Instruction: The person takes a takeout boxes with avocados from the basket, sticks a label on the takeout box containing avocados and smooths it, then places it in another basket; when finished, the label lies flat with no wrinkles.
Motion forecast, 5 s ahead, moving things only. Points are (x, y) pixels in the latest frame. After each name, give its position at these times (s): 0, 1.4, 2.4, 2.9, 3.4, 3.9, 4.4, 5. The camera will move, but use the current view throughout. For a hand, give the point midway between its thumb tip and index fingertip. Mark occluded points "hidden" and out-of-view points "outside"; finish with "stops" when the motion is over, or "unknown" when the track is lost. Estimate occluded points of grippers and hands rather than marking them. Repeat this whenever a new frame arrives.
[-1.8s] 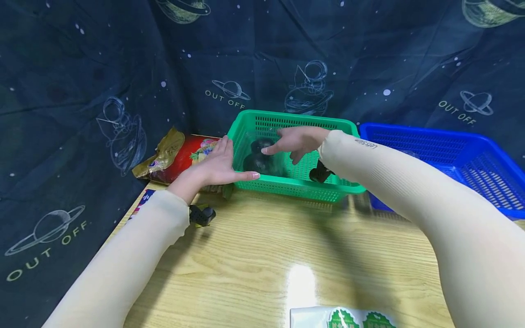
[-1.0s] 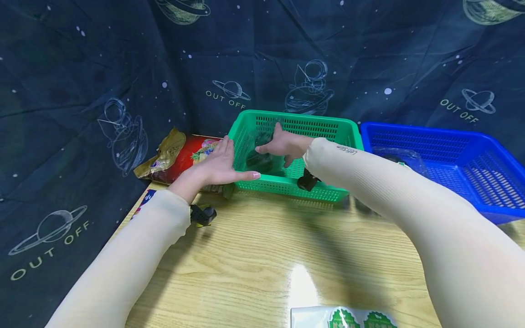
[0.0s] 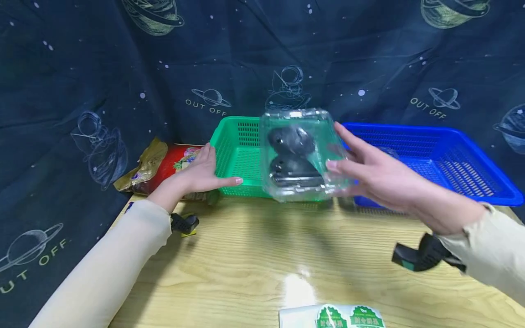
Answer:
clear plastic box of avocados: (300, 155) (324, 246) (327, 243) (328, 242) (334, 242) stops
right hand: (320, 143) (341, 237) (342, 210) (337, 212) (357, 231) (351, 223) (348, 224) (353, 223)

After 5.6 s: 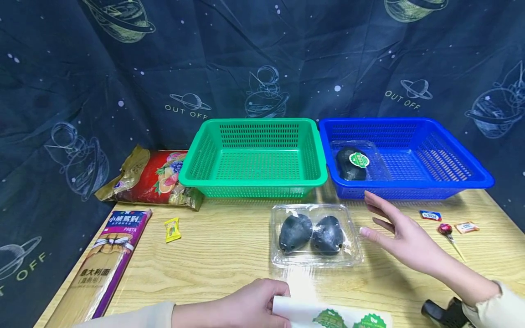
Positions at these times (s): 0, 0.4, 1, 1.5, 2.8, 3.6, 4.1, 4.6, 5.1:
white sheet of green labels: (330, 318) (322, 302) (325, 301) (329, 301) (317, 309) (311, 309) (307, 307) stops
round green label sticker: (330, 320) (324, 293) (325, 288) (325, 283) (311, 225) (309, 226) (306, 226) (298, 225) (302, 224)
left hand: (280, 317) (288, 296) (295, 288) (300, 283) (293, 304) (288, 291) (281, 288) (269, 289) (276, 241)
right hand: (351, 210) (323, 256) (314, 271) (306, 270) (297, 217) (291, 220) (294, 221) (300, 240) (299, 245)

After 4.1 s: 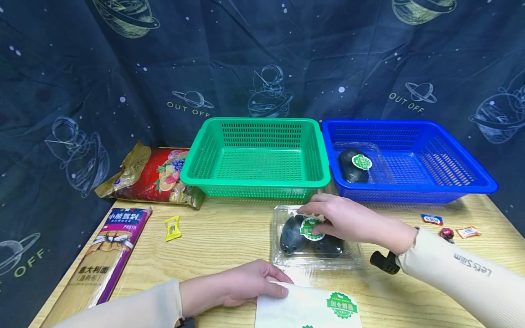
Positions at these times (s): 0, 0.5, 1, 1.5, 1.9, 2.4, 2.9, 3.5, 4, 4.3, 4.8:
left hand: (283, 289) (270, 291) (278, 242) (293, 235) (293, 235) unknown
right hand: (296, 222) (302, 242) (301, 246) (297, 247) (296, 247) (293, 251) (307, 246) (300, 251) (283, 251) (283, 245) (300, 238)

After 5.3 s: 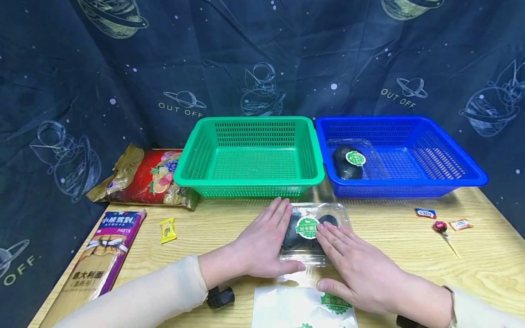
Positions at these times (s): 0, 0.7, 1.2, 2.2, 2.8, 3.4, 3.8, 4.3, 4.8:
right hand: (309, 256) (282, 251) (302, 253) (281, 245) (295, 253) (317, 254) (299, 249) (293, 263) (306, 261)

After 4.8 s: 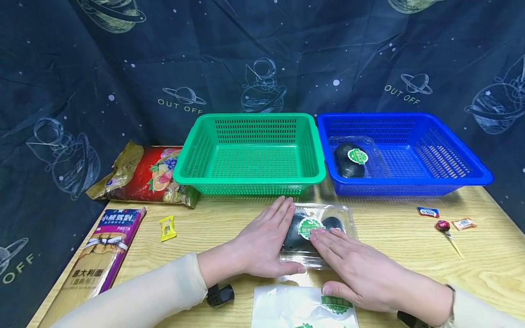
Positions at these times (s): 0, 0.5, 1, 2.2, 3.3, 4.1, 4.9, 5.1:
clear plastic box of avocados: (313, 234) (313, 234) (313, 235) (321, 238) (327, 240) (328, 238) (345, 240) (349, 241)
round green label sticker: (310, 229) (310, 229) (313, 229) (321, 231) (325, 233) (326, 231) (342, 231) (346, 230)
right hand: (307, 261) (323, 253) (325, 230) (338, 211) (343, 224) (337, 223) (353, 224) (360, 222)

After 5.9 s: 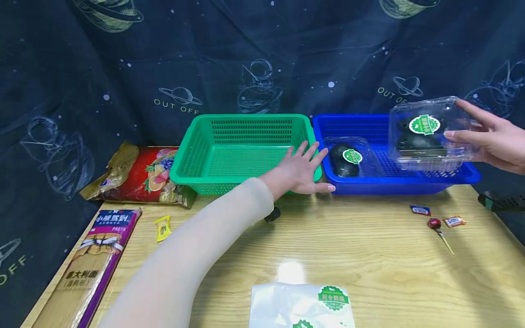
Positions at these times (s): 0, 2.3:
clear plastic box of avocados: (429, 133) (407, 160)
round green label sticker: (424, 125) (407, 156)
right hand: (442, 117) (414, 160)

